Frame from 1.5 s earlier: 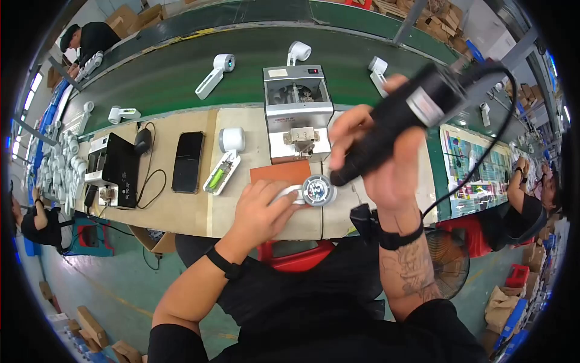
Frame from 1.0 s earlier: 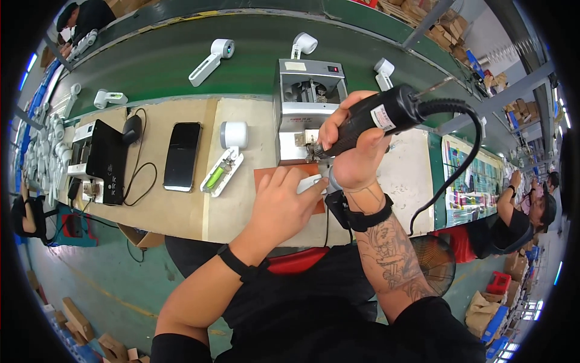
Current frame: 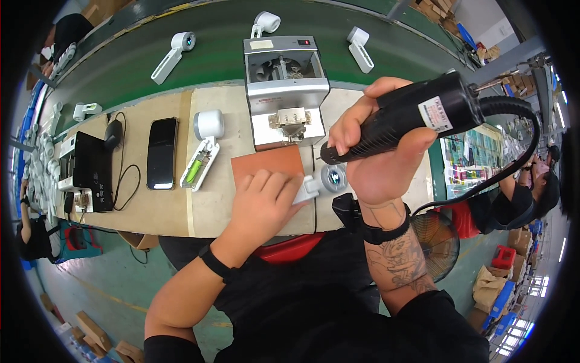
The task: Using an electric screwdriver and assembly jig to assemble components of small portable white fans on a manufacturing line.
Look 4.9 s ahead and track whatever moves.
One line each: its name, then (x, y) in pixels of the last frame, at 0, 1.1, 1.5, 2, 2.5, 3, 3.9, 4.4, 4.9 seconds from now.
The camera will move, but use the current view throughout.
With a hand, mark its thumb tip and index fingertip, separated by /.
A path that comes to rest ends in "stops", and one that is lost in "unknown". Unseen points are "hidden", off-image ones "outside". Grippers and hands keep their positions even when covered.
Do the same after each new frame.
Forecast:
black electric screwdriver: (403, 118) (391, 117) (365, 114) (349, 122) (332, 90) (369, 124) (304, 135) (405, 152) (459, 211)
white handheld fan: (314, 185) (299, 169) (298, 173) (298, 174) (302, 164) (299, 166) (282, 152) (232, 166) (286, 169)
left hand: (301, 208)/(299, 179) (295, 184)/(301, 173) (299, 186)/(293, 162) (298, 187)/(291, 157) (297, 184)/(289, 165) (296, 184)/(290, 162) (285, 197)/(282, 177) (296, 202)/(292, 180) (302, 202)/(296, 191)
right hand: (451, 147)/(366, 88) (430, 142)/(349, 86) (384, 131)/(332, 94) (339, 153)/(315, 110) (336, 104)/(310, 67) (397, 148)/(335, 96) (295, 186)/(299, 132) (393, 199)/(402, 124) (471, 230)/(449, 185)

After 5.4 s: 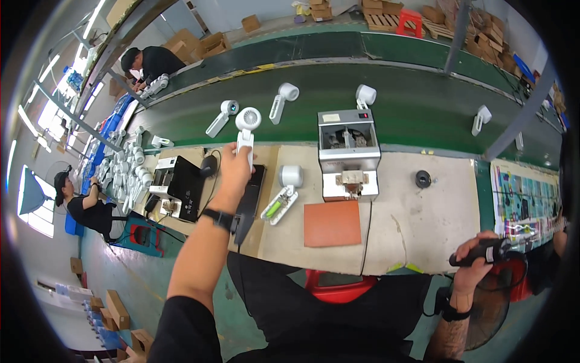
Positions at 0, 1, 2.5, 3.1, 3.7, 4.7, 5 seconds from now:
black electric screwdriver: (480, 253) (479, 248) (430, 191) (380, 161) (368, 156) (414, 199) (415, 199)
white handheld fan: (246, 133) (220, 118) stops
white handheld fan: (283, 100) (278, 96) (358, 218) (354, 217) (353, 214) (365, 233) (356, 225)
left hand: (249, 144)/(245, 145) (276, 104)/(271, 107) (349, 246)/(355, 223) (345, 249)/(354, 225) (351, 246)/(356, 223) (352, 249)/(350, 227) (342, 227)/(340, 214)
right hand: (484, 264)/(484, 236) (464, 251)/(474, 237) (432, 205)/(419, 163) (374, 165)/(370, 139) (363, 163)/(358, 140) (447, 212)/(417, 168) (460, 211)/(421, 160)

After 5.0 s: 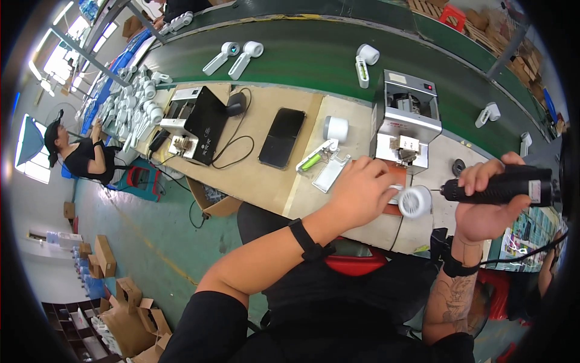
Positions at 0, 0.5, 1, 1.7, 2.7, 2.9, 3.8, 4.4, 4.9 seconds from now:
black electric screwdriver: (498, 186) (488, 164) (483, 158) (469, 164) (473, 170) (473, 169) (462, 160) (456, 153) (483, 140)
white handheld fan: (405, 198) (406, 190) (407, 187) (400, 190) (402, 191) (399, 188) (403, 188) (404, 189) (406, 184)
left hand: (396, 196)/(397, 183) (405, 200)/(411, 184) (403, 202)/(405, 194) (400, 195)/(408, 180) (398, 194)/(399, 187) (401, 195)/(405, 181) stops
right hand: (535, 208)/(506, 152) (499, 177)/(468, 139) (501, 173)/(467, 134) (483, 181)/(448, 142) (487, 192)/(455, 147) (488, 189)/(457, 144) (457, 177)/(444, 143) (453, 172)/(437, 137) (492, 159)/(457, 110)

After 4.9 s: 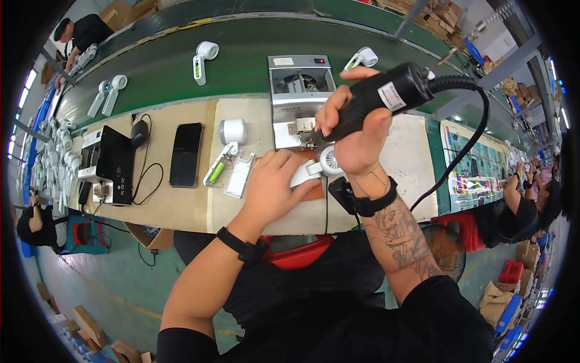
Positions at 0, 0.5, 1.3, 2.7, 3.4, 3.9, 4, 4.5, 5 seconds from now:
black electric screwdriver: (373, 102) (371, 111) (367, 138) (487, 238) (481, 219) (473, 221) (461, 194) (377, 84) (378, 110)
white handheld fan: (314, 169) (314, 171) (308, 174) (218, 60) (204, 66) stops
white handheld fan: (202, 60) (202, 60) (202, 60) (202, 60) (206, 55) (276, 125) (337, 186) (333, 182) (320, 173)
left hand: (316, 187)/(310, 163) (314, 186)/(312, 161) (317, 186)/(310, 166) (216, 60)/(208, 57) (180, 81)/(178, 81) (179, 142)/(188, 123) (258, 192)/(265, 176) (311, 197)/(324, 183) (314, 192)/(314, 170)
right hand: (385, 120)/(339, 80) (383, 121)/(347, 92) (367, 161)/(342, 133) (489, 227)/(480, 224) (466, 225)/(468, 211) (465, 231)/(457, 209) (456, 198)/(445, 179) (356, 89)/(348, 83) (383, 106)/(348, 95)

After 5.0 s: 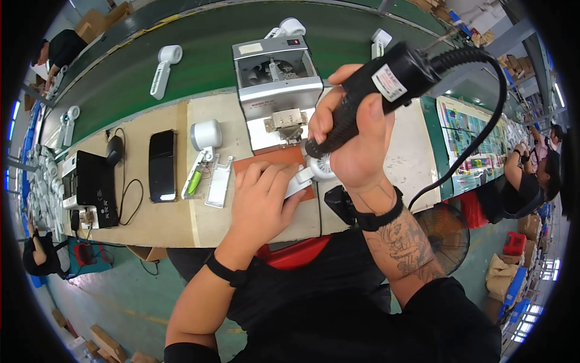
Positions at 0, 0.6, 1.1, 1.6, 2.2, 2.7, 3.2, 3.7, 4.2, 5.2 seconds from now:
black electric screwdriver: (373, 97) (354, 111) (362, 85) (375, 127) (370, 160) (516, 192) (514, 198) (512, 196) (551, 182) (338, 77)
white handheld fan: (305, 177) (306, 176) (303, 173) (302, 175) (301, 179) (217, 151) (173, 65) (150, 74) stops
white handheld fan: (284, 30) (284, 30) (284, 30) (284, 30) (284, 30) (284, 30) (284, 30) (275, 15) (232, 184) (297, 175)
left hand: (303, 195)/(299, 170) (305, 193)/(298, 170) (304, 192)/(297, 165) (303, 192)/(295, 168) (304, 198)/(297, 171) (213, 185)/(208, 160) (186, 71)/(180, 70) (242, 40)/(232, 38) (183, 173)/(170, 156) (300, 189)/(296, 169)
right hand: (382, 93)/(331, 79) (343, 136)/(316, 108) (372, 104)/(311, 64) (406, 138)/(337, 102) (363, 198)/(332, 142) (539, 223)/(513, 172) (525, 207)/(518, 184) (521, 201)/(512, 183) (552, 182)/(550, 174) (322, 82)/(302, 73)

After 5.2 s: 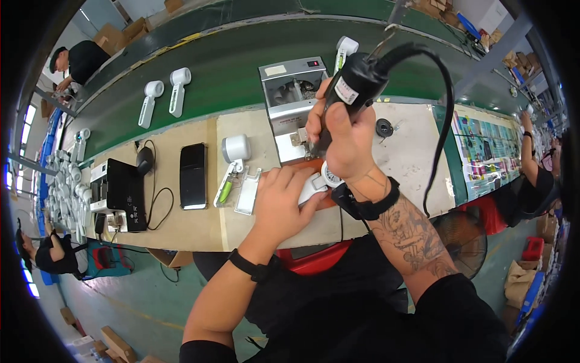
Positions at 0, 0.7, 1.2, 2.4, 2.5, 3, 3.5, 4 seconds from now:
black electric screwdriver: (349, 98) (360, 116) (339, 111) (327, 111) (328, 114) (364, 131) (361, 129) (369, 146)
white handheld fan: (318, 182) (315, 182) (313, 182) (313, 183) (313, 183) (323, 182) (360, 150) (301, 173)
left hand: (321, 195)/(317, 178) (316, 197)/(312, 174) (320, 195)/(311, 176) (319, 197)/(313, 173) (319, 196)/(313, 172) (324, 196)/(320, 171) (328, 199)/(325, 185) (276, 215)/(280, 199)
right hand: (336, 105)/(320, 94) (360, 119)/(333, 104) (331, 100)/(312, 100) (314, 104)/(303, 105) (315, 107)/(303, 108) (358, 164)/(334, 126) (351, 168)/(352, 114) (376, 184)/(366, 141)

